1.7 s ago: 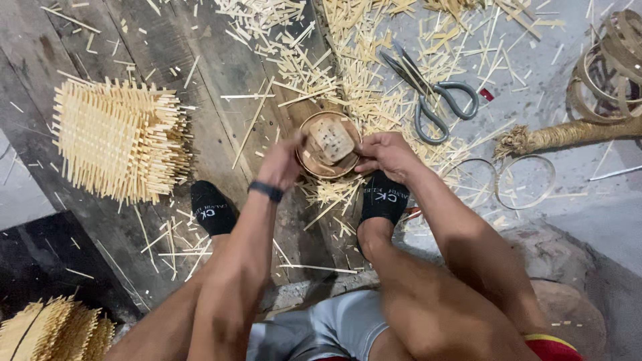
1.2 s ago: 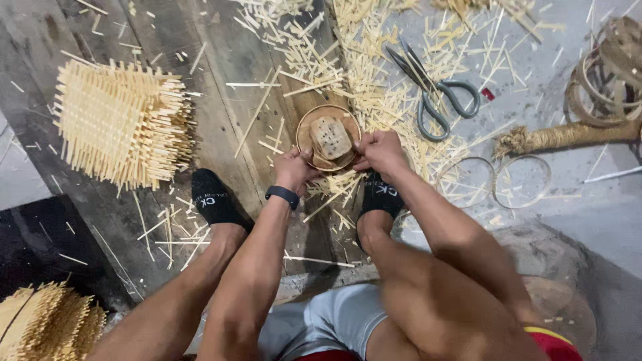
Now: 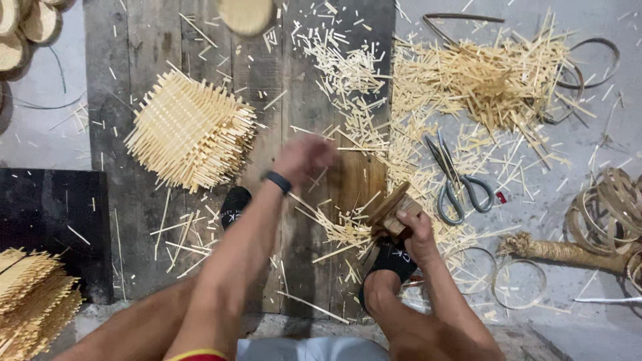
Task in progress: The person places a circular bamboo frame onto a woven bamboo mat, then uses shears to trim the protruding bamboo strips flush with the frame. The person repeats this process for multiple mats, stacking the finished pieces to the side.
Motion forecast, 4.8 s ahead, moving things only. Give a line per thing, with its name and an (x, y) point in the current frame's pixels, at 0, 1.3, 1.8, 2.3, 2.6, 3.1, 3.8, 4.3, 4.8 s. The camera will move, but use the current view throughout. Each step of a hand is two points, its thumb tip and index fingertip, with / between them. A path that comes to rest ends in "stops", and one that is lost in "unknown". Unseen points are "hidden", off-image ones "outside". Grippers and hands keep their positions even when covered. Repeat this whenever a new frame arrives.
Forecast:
round wooden mold with block handle: (393, 213) (350, 187) hidden hidden hidden hidden hidden hidden hidden
woven bamboo mat: (184, 126) (202, 106) (347, 188) (347, 191) (351, 198) stops
thin bamboo ring: (471, 270) (471, 270) (471, 270) (471, 270) (471, 270) (470, 279) (475, 268) (421, 329) (331, 218)
left hand: (320, 135)/(327, 137) (182, 136)/(174, 139) (315, 194)/(311, 182) (318, 193)/(311, 184) (332, 225)/(322, 222) (330, 230)/(329, 231) (439, 272)/(450, 257) (382, 202)/(377, 256) (318, 172)/(345, 180)
right hand: (402, 213)/(395, 205) (386, 203)/(380, 205) (375, 196)/(377, 193) (372, 197)/(376, 190) (406, 202)/(411, 195) (500, 271)/(504, 270) (480, 277)/(478, 270) (399, 278)/(402, 257) (410, 182)/(401, 178)

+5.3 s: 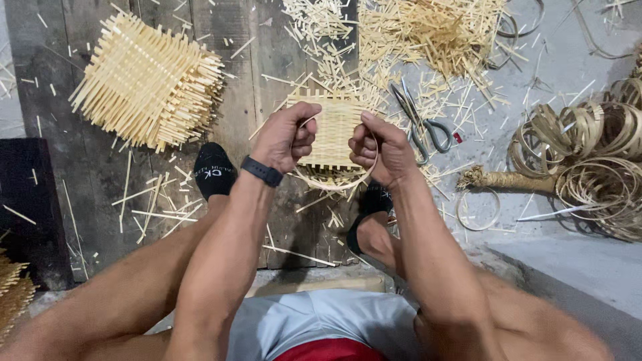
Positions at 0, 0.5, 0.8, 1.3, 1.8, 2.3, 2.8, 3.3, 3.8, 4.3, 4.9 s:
metal shears: (418, 122) (418, 122) (418, 122) (418, 122) (418, 122) (418, 122) (418, 122) (418, 122) (418, 122) (416, 129) (391, 154)
woven bamboo mat: (333, 133) (333, 133) (333, 133) (333, 133) (333, 133) (333, 133) (334, 132) (331, 134) (349, 127) (337, 135) (344, 125)
thin bamboo ring: (333, 150) (326, 138) (326, 136) (323, 135) (324, 138) (324, 139) (332, 141) (329, 141) (345, 126) (330, 139) (336, 134)
left hand: (315, 107)/(310, 121) (299, 111)/(302, 114) (296, 128)/(293, 122) (293, 128)/(288, 122) (297, 128)/(293, 122) (297, 128)/(293, 123) (329, 113)/(329, 108) (328, 110)/(327, 113) (328, 133)/(330, 121) (337, 165)/(323, 131) (333, 165)/(337, 126)
right hand: (368, 115)/(364, 138) (357, 140)/(356, 133) (352, 132)/(355, 129) (348, 131)/(352, 127) (348, 134)/(352, 132) (351, 139)/(353, 135) (314, 164)/(314, 172) (346, 130)/(346, 137) (466, 92)/(475, 94) (416, 154)/(433, 137) (388, 166)/(405, 158)

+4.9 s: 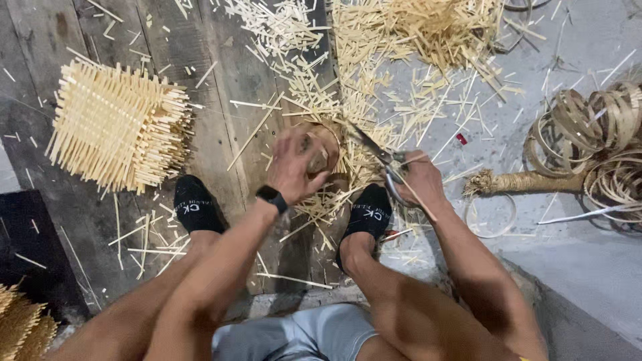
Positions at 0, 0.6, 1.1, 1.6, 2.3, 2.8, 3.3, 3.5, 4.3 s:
metal shears: (386, 160) (364, 142) (364, 141) (368, 142) (361, 141) (363, 142) (366, 144) (360, 143) (411, 125)
woven bamboo mat: (316, 150) (317, 148) (317, 153) (314, 152) (316, 154) (312, 153) (310, 154) (314, 156) (319, 163)
left hand: (321, 180)/(320, 140) (327, 166)/(321, 137) (320, 169)/(312, 133) (317, 170)/(322, 140) (326, 180)/(336, 160) (315, 177)/(313, 137) (307, 172)/(324, 147) (308, 178)/(331, 155) (307, 141)/(304, 136)
right hand: (383, 175)/(403, 163) (380, 155)/(398, 145) (387, 151)/(394, 139) (386, 154)/(397, 145) (377, 158)/(392, 141) (382, 152)/(392, 137) (383, 157)/(395, 143) (376, 158)/(393, 141) (359, 164)/(361, 159)

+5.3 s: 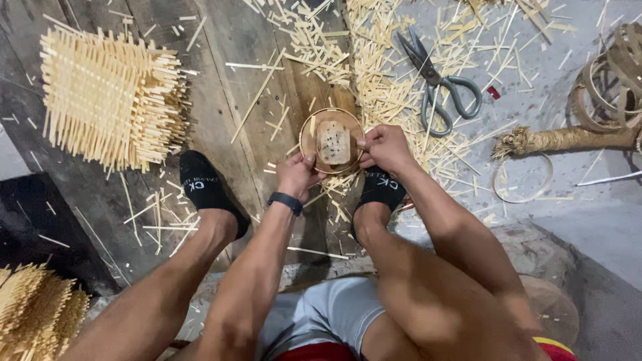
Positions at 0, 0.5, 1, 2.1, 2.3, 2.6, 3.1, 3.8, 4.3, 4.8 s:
round wooden mold with block handle: (333, 141) (351, 141) (351, 135) (381, 129) (381, 131) (340, 123) (311, 122) stops
woven bamboo mat: (332, 142) (324, 131) (324, 120) (281, 157) outside stops
thin bamboo ring: (332, 142) (324, 131) (324, 120) (281, 157) outside stops
woven bamboo mat: (105, 96) (105, 96) (105, 96) (105, 96) (105, 96) (105, 96) (90, 79) (129, 56) (195, 94) (247, 102)
woven bamboo mat: hidden hidden hidden hidden hidden hidden hidden (37, 88) (37, 88) (167, 71)
left hand: (312, 153)/(318, 149) (337, 132)/(324, 128) (332, 112)/(334, 103) (272, 138)/(272, 131) (216, 31)/(224, 32) (330, 110)/(333, 115) (154, 100)/(99, 82) (181, 111)/(179, 111) (182, 116)/(173, 111) (209, 126)/(202, 123)
right hand: (360, 141)/(365, 143) (344, 153)/(351, 138) (338, 141)/(345, 133) (390, 129)/(388, 131) (390, 130)/(388, 131) (368, 127)/(351, 117) (341, 127)/(337, 127) (358, 121)/(350, 128) (366, 125)/(357, 130) (367, 111)/(352, 111)

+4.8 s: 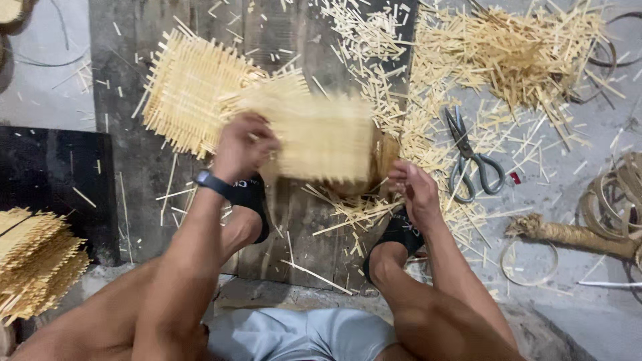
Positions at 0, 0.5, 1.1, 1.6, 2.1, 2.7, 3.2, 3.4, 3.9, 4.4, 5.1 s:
thin bamboo ring: (529, 261) (529, 261) (529, 261) (541, 281) (572, 346) outside (350, 238) (353, 232) (356, 184) (353, 176) (352, 177)
woven bamboo mat: (316, 135) (342, 166) (345, 170) (352, 176) stops
woven bamboo mat: (269, 95) (272, 119) stops
left hand: (274, 145)/(269, 141) (315, 171)/(292, 156) (335, 203)/(333, 205) (342, 233)/(343, 233) (479, 245)/(488, 226) (344, 139)/(343, 197) (320, 113)/(334, 130) (348, 127)/(341, 142) (332, 144)/(330, 142) (324, 157)/(322, 151) (329, 157)/(326, 149)
right hand: (410, 170)/(394, 167) (375, 176)/(381, 166) (374, 177)/(379, 167) (499, 263)/(514, 265) (513, 262)/(504, 257) (353, 205)/(365, 197) (441, 146)/(409, 156) (413, 148)/(405, 177) (393, 166)/(397, 164) (384, 168)/(387, 163) (385, 161)/(390, 156)

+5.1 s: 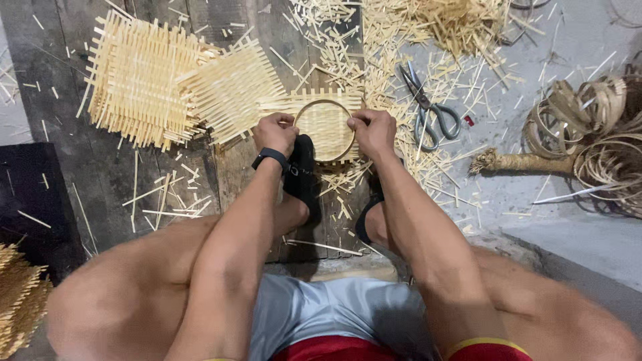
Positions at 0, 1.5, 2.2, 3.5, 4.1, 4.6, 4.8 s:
metal shears: (426, 106) (426, 106) (426, 106) (390, 133) (380, 123) (385, 130) (386, 126)
thin bamboo ring: (324, 130) (333, 132) (359, 125) (354, 112) (356, 114) (356, 117) (355, 119)
woven bamboo mat: (319, 124) (334, 126) (362, 126) (359, 103) (361, 108) (360, 112) (360, 114)
left hand: (297, 127)/(292, 119) (327, 100)/(324, 103) (327, 138)/(338, 136) (354, 142)/(341, 108) (350, 145)/(352, 114) (342, 143)/(344, 111) (339, 144)/(348, 113)
right hand: (350, 120)/(354, 115) (347, 114)/(350, 120) (505, 103)/(517, 100) (402, 147)/(414, 138) (391, 139)/(409, 129) (404, 142)/(411, 136) (398, 145)/(417, 129)

